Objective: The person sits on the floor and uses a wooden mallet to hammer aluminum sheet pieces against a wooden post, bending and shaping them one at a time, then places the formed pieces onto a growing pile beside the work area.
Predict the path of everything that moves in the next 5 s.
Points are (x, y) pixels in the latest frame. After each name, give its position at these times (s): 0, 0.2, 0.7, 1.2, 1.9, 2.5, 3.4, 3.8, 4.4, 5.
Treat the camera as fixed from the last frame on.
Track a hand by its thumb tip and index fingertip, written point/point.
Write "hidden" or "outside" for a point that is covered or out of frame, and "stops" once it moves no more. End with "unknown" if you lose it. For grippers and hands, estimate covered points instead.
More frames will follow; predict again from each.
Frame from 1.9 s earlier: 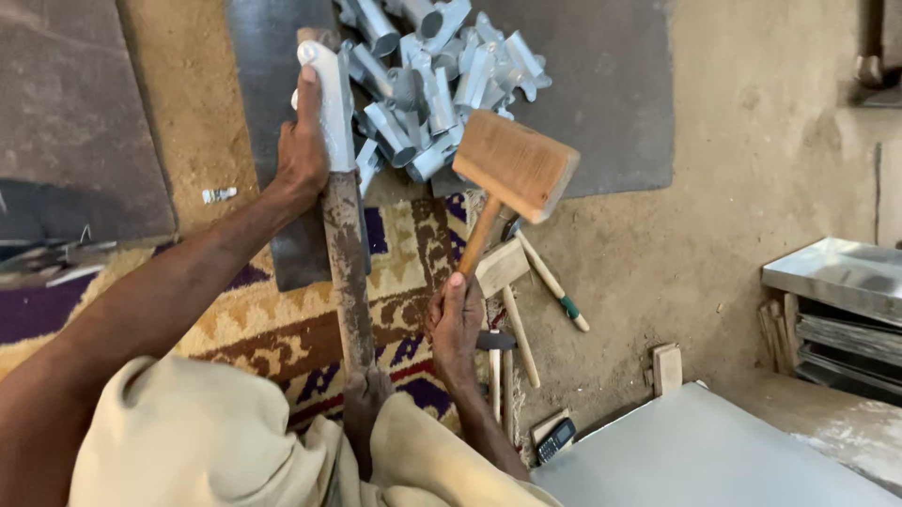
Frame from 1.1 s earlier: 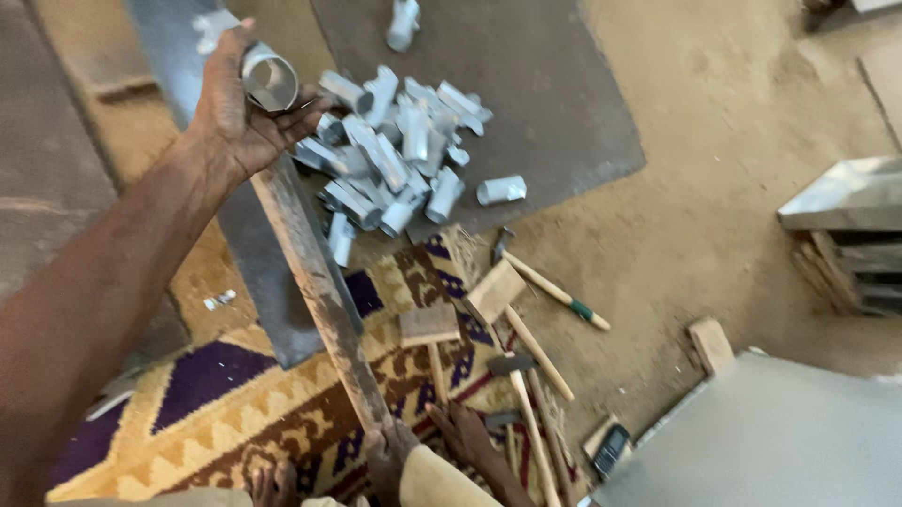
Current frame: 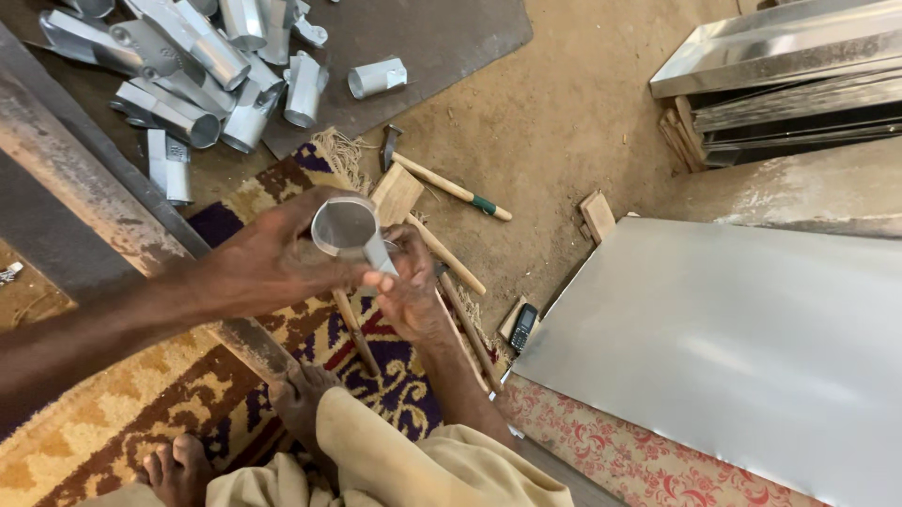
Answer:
aluminum sleeve with riveted tabs: (352, 234) (366, 231) (371, 267) (350, 232) (368, 285) (382, 305) (383, 288) (310, 123) (312, 94) (312, 94)
left hand: (360, 289)/(361, 205) (370, 283)/(376, 216) (375, 328)/(388, 241) (371, 285)/(352, 213) (379, 272)/(357, 246) (386, 313)/(364, 275) (394, 312)/(362, 292) (332, 159)/(284, 120) unknown
right hand: (386, 278)/(389, 232) (373, 289)/(387, 236) (359, 314)/(372, 246) (368, 296)/(387, 228) (468, 238)/(386, 238) (430, 224)/(413, 263) (444, 213)/(401, 248) (375, 246)/(366, 263) (341, 290)/(344, 287) (342, 289)/(346, 295)

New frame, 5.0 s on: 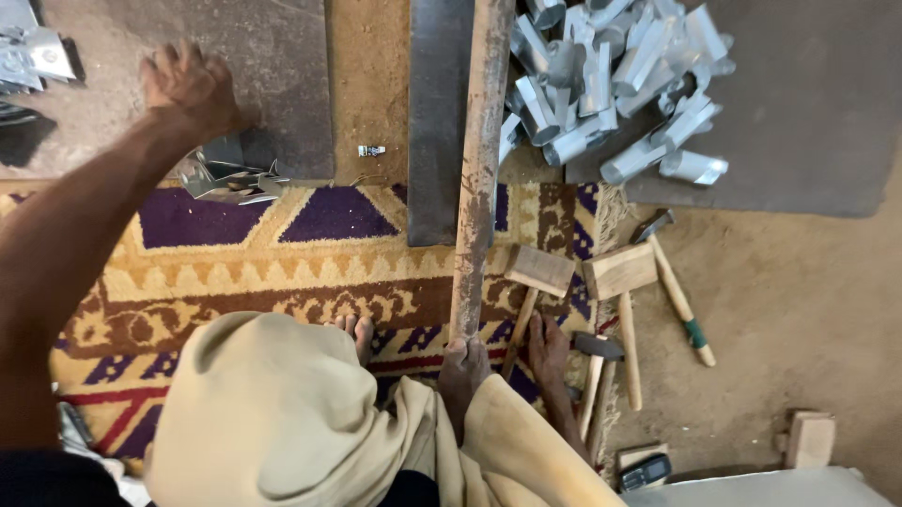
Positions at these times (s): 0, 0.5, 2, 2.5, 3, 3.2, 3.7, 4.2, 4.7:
wooden mallet: (537, 279) (537, 279) (568, 265) (732, 110) (785, 105) (581, 92) (662, 70) (559, 88) (643, 120)
aluminum sleeve with riveted tabs: hidden (227, 126) (476, 117) (471, 119) (471, 121) (466, 121) (482, 122) stops
aluminum sleeve with riveted tabs: hidden (285, 120) (369, 175) stops
left hand: (258, 116)/(214, 81) (235, 131)/(221, 126) (480, 64)/(458, 63) (443, 7)/(430, 52) (447, 11)/(437, 43) (448, 11)/(436, 39) (455, 37)/outside (458, 14)/(458, 56) (439, 24)/(426, 54)
right hand: (534, 314)/(529, 320) (537, 320)/(532, 330) (545, 317)/(535, 331) (627, 260)/(593, 266) (596, 227)/(564, 239) (566, 209)/(543, 236) (589, 201)/(557, 220) (549, 208)/(530, 238) (556, 219)/(545, 224)

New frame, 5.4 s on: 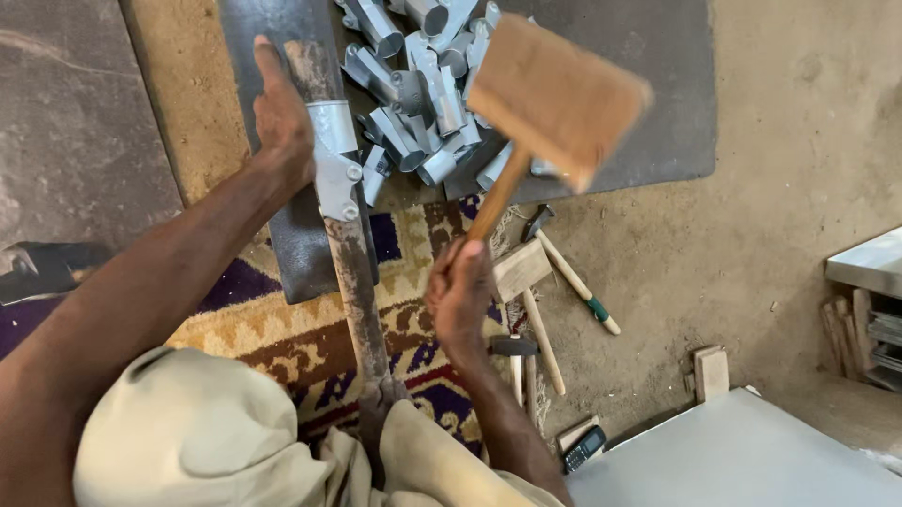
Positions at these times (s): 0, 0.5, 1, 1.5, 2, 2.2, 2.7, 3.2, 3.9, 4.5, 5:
wooden mallet: (552, 113) (382, 124) (412, 148) (428, 256) (433, 249) (435, 234) (437, 214) (421, 194) (610, 222) (473, 158) (556, 186)
aluminum sleeve with riveted tabs: (335, 158) (317, 147) (323, 145) (319, 115) (289, 139) (327, 131) (335, 136) (331, 141) (342, 114) (329, 117) (328, 128)
left hand: (259, 41)/(286, 80) (265, 33)/(328, 56) (262, 27)/(301, 50) (293, 117)/(344, 110) (261, 79)/(284, 93) (290, 78)/(304, 100) (290, 80)/(303, 116) (287, 84)/(310, 96) (303, 68)/(302, 81) (291, 74)/(295, 108) (285, 80)/(308, 111)
right hand: (462, 245)/(433, 265) (411, 239)/(402, 250) (416, 251)/(423, 251) (429, 327)/(435, 328) (433, 326)/(426, 332) (437, 320)/(429, 340) (432, 311)/(420, 317) (430, 310)/(420, 337) (482, 304)/(456, 316) (451, 278)/(433, 294) (451, 290)/(446, 289)

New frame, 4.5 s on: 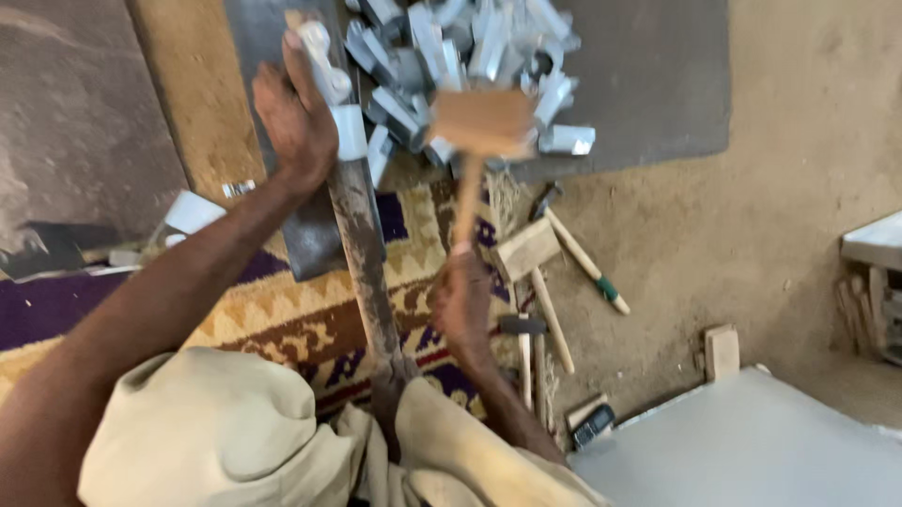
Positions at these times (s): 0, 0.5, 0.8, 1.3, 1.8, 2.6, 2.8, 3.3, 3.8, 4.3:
wooden mallet: (481, 132) (565, 158) (474, 144) (409, 137) (540, 139) (528, 143) (414, 161) (461, 152) (780, 112) outside
aluminum sleeve with riveted tabs: (335, 93) (334, 103) (332, 103) (331, 102) (335, 67) (332, 82) (331, 85) (331, 97) (331, 78) (332, 78)
left hand: (296, 47)/(301, 84) (291, 52)/(314, 86) (301, 63)/(301, 64) (299, 72)/(281, 46) (303, 19)/(283, 16) (297, 43)/(299, 28) (298, 33)/(302, 34) (316, 72)/(328, 85) (303, 56)/(349, 102) (310, 63)/(311, 56)
right hand: (460, 255)/(442, 271) (460, 265)/(455, 265) (432, 266)/(421, 282) (411, 257)/(404, 265) (462, 249)/(437, 273) (453, 259)/(437, 279) (415, 270)/(410, 288) (437, 276)/(437, 287) (522, 282)/(497, 281) (560, 275)/(527, 271)

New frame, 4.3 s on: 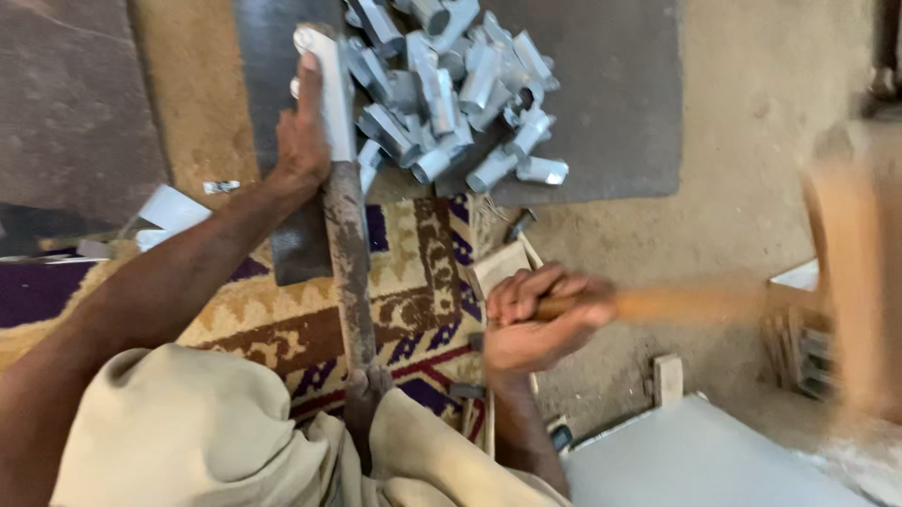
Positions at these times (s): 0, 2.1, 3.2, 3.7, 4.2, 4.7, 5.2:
wooden mallet: (846, 289) (434, 267) (437, 257) (512, 129) (554, 114) (568, 174) (423, 121)
aluminum sleeve with riveted tabs: (330, 93) hidden (423, 49) stops
aluminum sleeve with riveted tabs: (169, 215) (169, 215) (328, 139) (325, 147) (324, 150) (342, 150) (336, 152)
left hand: (311, 76)/(309, 69) (252, 117)/(237, 82) (337, 119)/(287, 70) (265, 33)/(285, 90) (264, 43)/(251, 74) (280, 43)/(271, 72) (283, 45)/(273, 59)
right hand: (538, 295)/(507, 290) (409, 333)/(411, 348) (427, 320)/(424, 346) (474, 271)/(455, 282) (451, 237)/(435, 240) (457, 231)/(431, 245) (426, 228)/(410, 252)

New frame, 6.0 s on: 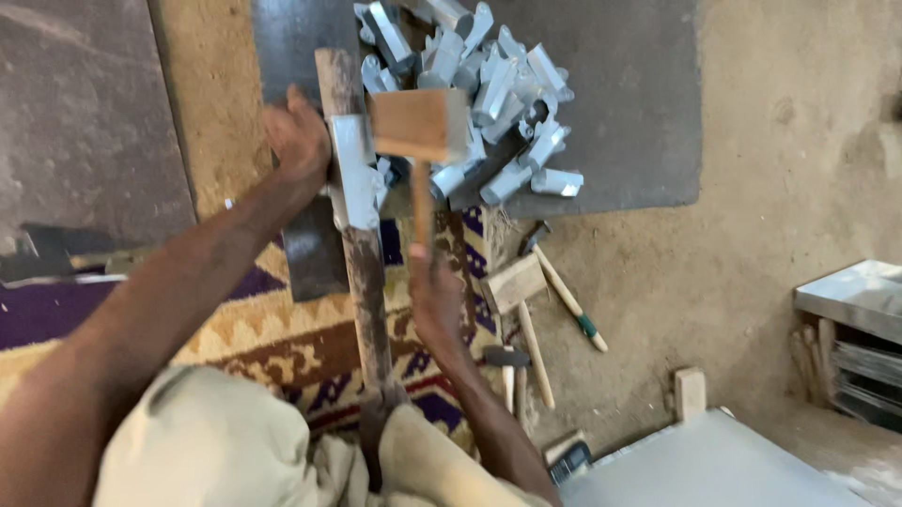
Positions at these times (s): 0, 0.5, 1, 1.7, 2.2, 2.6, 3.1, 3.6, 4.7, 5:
wooden mallet: (419, 135) (492, 142) (518, 151) (429, 271) (432, 263) (438, 232) (715, 216) (494, 223) (554, 165) (428, 186)
aluminum sleeve with riveted tabs: (354, 170) (353, 176) (351, 165) (359, 148) (319, 132) (354, 137) (350, 148) (350, 151) (360, 130) (361, 134)
left hand: (294, 74)/(291, 100) (287, 57)/(335, 81) (304, 63)/(367, 101) (345, 156)/(392, 146) (303, 92)/(303, 111) (325, 92)/(318, 119) (313, 99)/(314, 128) (309, 107)/(329, 118) (337, 108)/(331, 71) (327, 104)/(315, 67)
right hand: (423, 253)/(411, 263) (471, 265)/(445, 285) (444, 259)/(429, 270) (427, 344)/(432, 352) (428, 328)/(419, 341) (437, 321)/(425, 340) (524, 338)/(494, 342) (443, 321)/(437, 317) (486, 292)/(468, 292) (429, 287)/(413, 305)

